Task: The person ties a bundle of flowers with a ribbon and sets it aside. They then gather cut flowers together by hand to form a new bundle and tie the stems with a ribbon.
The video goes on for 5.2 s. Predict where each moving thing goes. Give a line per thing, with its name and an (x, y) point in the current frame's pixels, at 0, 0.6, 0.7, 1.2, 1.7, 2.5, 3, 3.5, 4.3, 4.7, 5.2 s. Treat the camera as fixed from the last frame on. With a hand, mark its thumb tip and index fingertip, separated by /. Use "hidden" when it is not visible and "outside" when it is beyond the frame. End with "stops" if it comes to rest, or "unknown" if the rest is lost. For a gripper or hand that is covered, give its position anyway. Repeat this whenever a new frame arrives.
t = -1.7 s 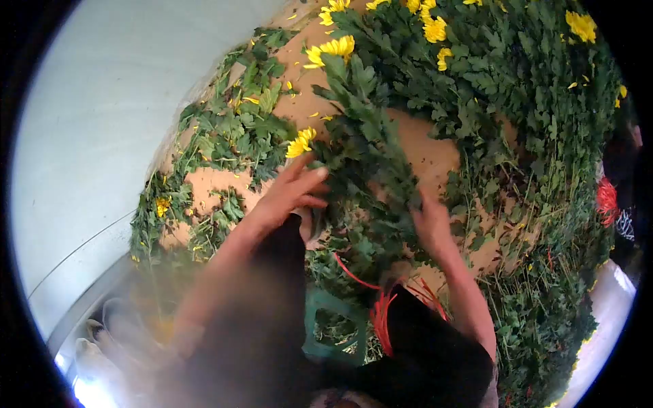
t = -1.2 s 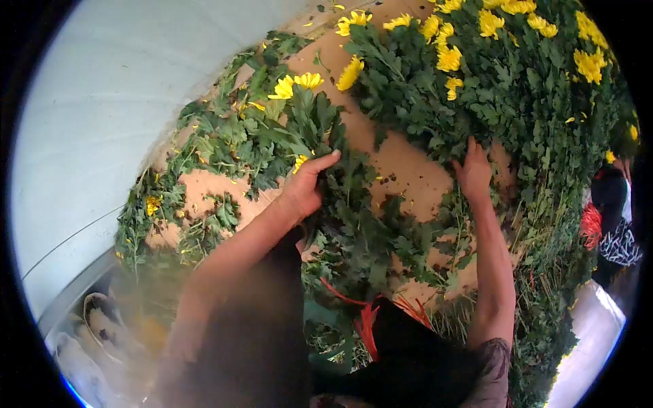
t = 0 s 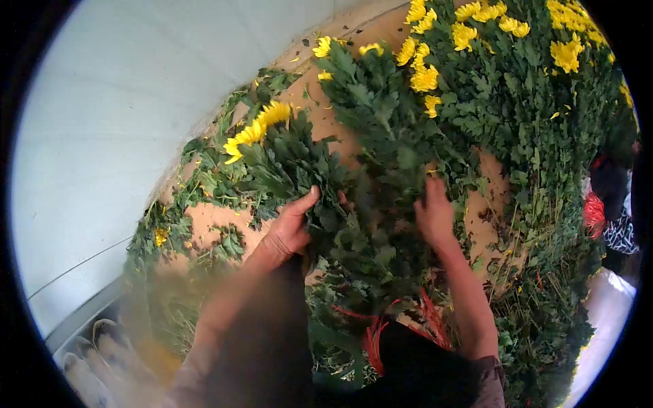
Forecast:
large bunch of yellow chrysanthemums: (321, 199) (322, 204) (323, 203) (333, 190) (334, 185) (385, 194) (389, 206) (363, 222) (287, 231) (285, 230) (295, 228)
left hand: (320, 190)/(340, 192) (320, 189)/(338, 192) (322, 189)/(339, 193) (340, 196)/(347, 196) (334, 188)/(344, 187) (385, 218)/(389, 211) (368, 206)/(386, 205) (340, 261)/(359, 247) (290, 236)/(312, 218) (278, 233)/(292, 216) (283, 229)/(300, 213)
right hand: (415, 205)/(426, 180) (422, 244)/(424, 231) (420, 248)/(423, 236) (396, 256)/(401, 241) (395, 268)/(396, 250) (399, 192)/(409, 175) (407, 215)/(414, 197) (385, 261)/(397, 213) (506, 181)/(497, 148) (431, 218)/(437, 194) (429, 159)/(445, 135)

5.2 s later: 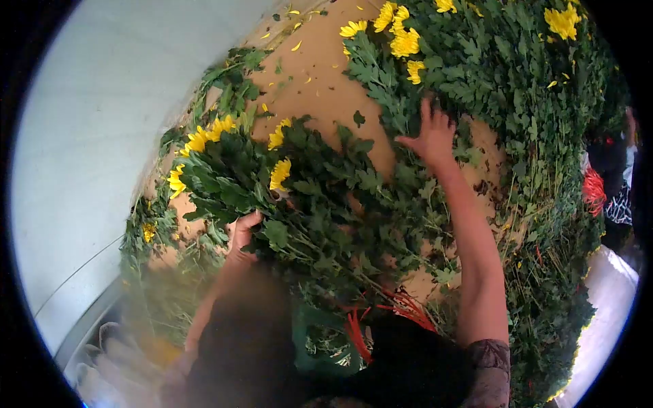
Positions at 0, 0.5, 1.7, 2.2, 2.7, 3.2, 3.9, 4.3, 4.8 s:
large bunch of yellow chrysanthemums: (270, 211) (267, 213) (250, 219) (275, 189) (293, 175) (308, 170) (305, 162) (320, 172) (294, 190)
left hand: (257, 213)/(275, 195) (256, 212)/(273, 195) (238, 224)/(267, 199) (276, 182)/(289, 178) (301, 163)/(314, 164) (308, 202)/(317, 189) (321, 185)/(330, 182) (330, 191)/(337, 186) (293, 186)/(305, 180)
right hand: (414, 129)/(430, 102) (428, 147)/(444, 131) (363, 216)/(369, 189) (395, 197)/(408, 172) (403, 197)/(408, 173) (352, 232)/(350, 211) (326, 208)/(340, 171) (337, 172)/(340, 154) (403, 161)/(412, 141)

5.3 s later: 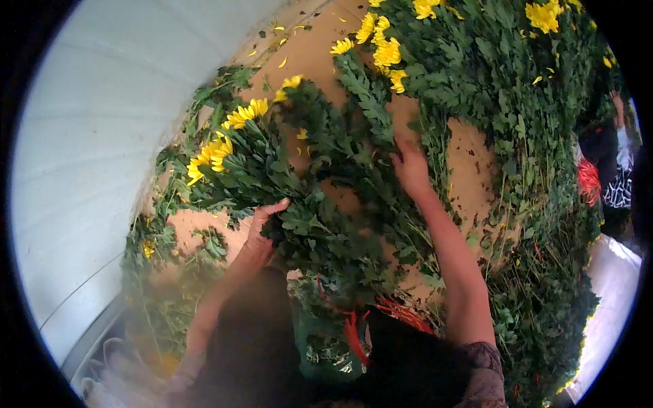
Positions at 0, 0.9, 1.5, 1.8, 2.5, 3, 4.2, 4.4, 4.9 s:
large bunch of yellow chrysanthemums: (291, 202) (288, 191) (289, 204) (286, 202) (286, 193) (294, 184) (239, 205) (252, 210) (269, 211)
small bunch of yellow chrysanthemums: (352, 158) (352, 158) (352, 158) (352, 158) (352, 158) (352, 158) (367, 148) (389, 153) (386, 160)
left hand: (284, 199)/(296, 194) (287, 191)/(298, 188) (278, 195)/(281, 187) (275, 191)/(281, 184) (289, 192)/(287, 187) (303, 199)/(308, 193) (224, 201)/(229, 202) (234, 207)/(238, 209) (251, 209)/(255, 210)
right hand: (395, 157)/(400, 140) (363, 246)/(350, 220) (431, 158)/(442, 145) (441, 171)/(447, 167) (395, 230)/(392, 197) (350, 236)/(327, 207) (414, 238)/(419, 222) (424, 196)/(435, 177) (428, 198)/(431, 183)

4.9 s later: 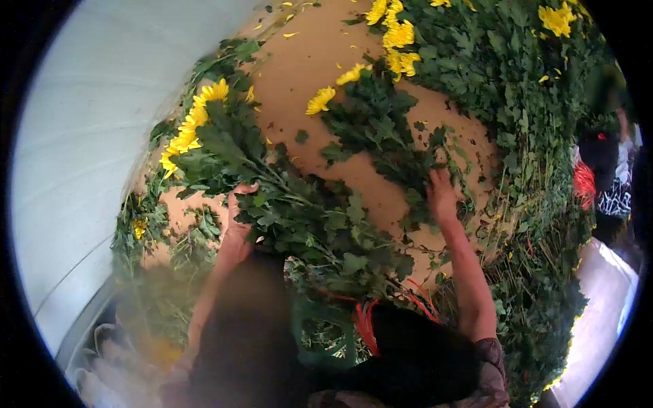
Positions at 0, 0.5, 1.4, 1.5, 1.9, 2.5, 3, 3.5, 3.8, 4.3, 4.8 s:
large bunch of yellow chrysanthemums: (267, 189) (276, 188) (271, 183) (277, 179) (279, 184) (273, 188) (271, 188) (274, 167) (282, 158) (267, 160) (298, 142)
small bunch of yellow chrysanthemums: (388, 143) (359, 164) (359, 164) (359, 164) (359, 164) (367, 153) (360, 155) (394, 121) (445, 88) (599, 156) hidden
left hand: (248, 186)/(252, 187) (255, 176)/(259, 177) (260, 171)/(264, 171) (262, 171)/(266, 170) (260, 180)/(265, 179) (257, 184)/(264, 179) (260, 182)/(270, 177) (271, 164)/(276, 164) (276, 150)/(282, 151) (259, 150)/(266, 148) (300, 180)/(299, 169)
right hand: (428, 183)/(432, 168) (466, 151)/(475, 139) (525, 97)/(540, 98) (527, 99)/(543, 99) (510, 145)/(519, 129) (398, 183)/(416, 161) (380, 202)/(403, 164) (426, 195)/(436, 153) (487, 189)/(507, 144) (563, 220)/(572, 214) (356, 210)/(346, 166)

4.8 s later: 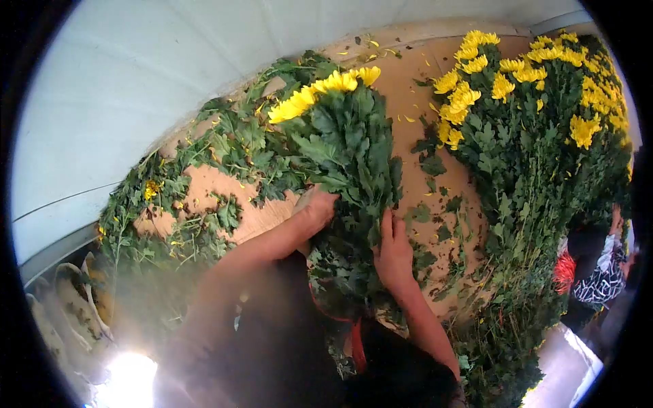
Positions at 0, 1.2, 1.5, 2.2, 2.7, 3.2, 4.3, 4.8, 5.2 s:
large bunch of yellow chrysanthemums: (352, 173) outside outside outside outside outside outside outside outside
right hand: (382, 245)/(390, 208) (241, 392)/(235, 367) outside outside outside outside outside/(281, 403) outside (406, 368)/(394, 362)

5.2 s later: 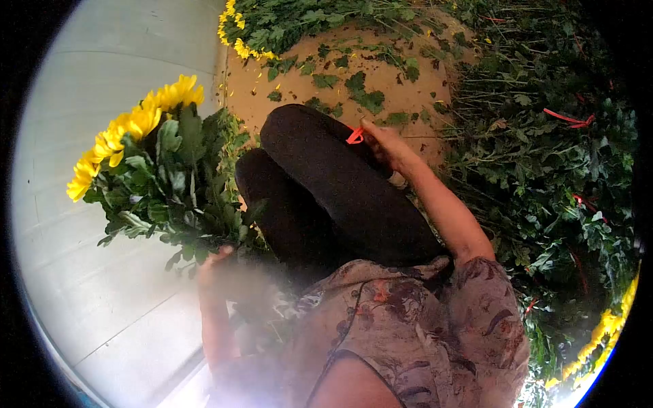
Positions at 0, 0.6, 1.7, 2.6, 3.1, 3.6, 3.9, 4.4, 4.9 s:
large bunch of yellow chrysanthemums: (184, 204) (213, 196) (186, 234) (225, 198) (267, 197) (268, 191) (258, 198) (263, 203) (263, 203)
red ribbon: (356, 136) (385, 110) (229, 199) (256, 258) (232, 172) (240, 186) (240, 191) (240, 197) (247, 201)
left hand: (216, 239)/(214, 223) (226, 248)/(227, 235) (193, 260)/(206, 246) (231, 232)/(232, 210) (275, 212)/(259, 180) (271, 202)/(269, 184) (258, 207)/(249, 197) (236, 187)/(250, 191) (245, 204)/(245, 197)
right hand: (368, 124)/(365, 135) (408, 95)/(404, 93) (250, 196)/(248, 200) (258, 257)/(256, 256) (234, 166)/(238, 170) (229, 193)/(226, 188) (234, 175)/(240, 179) (242, 200)/(241, 186) (252, 192)/(253, 184)

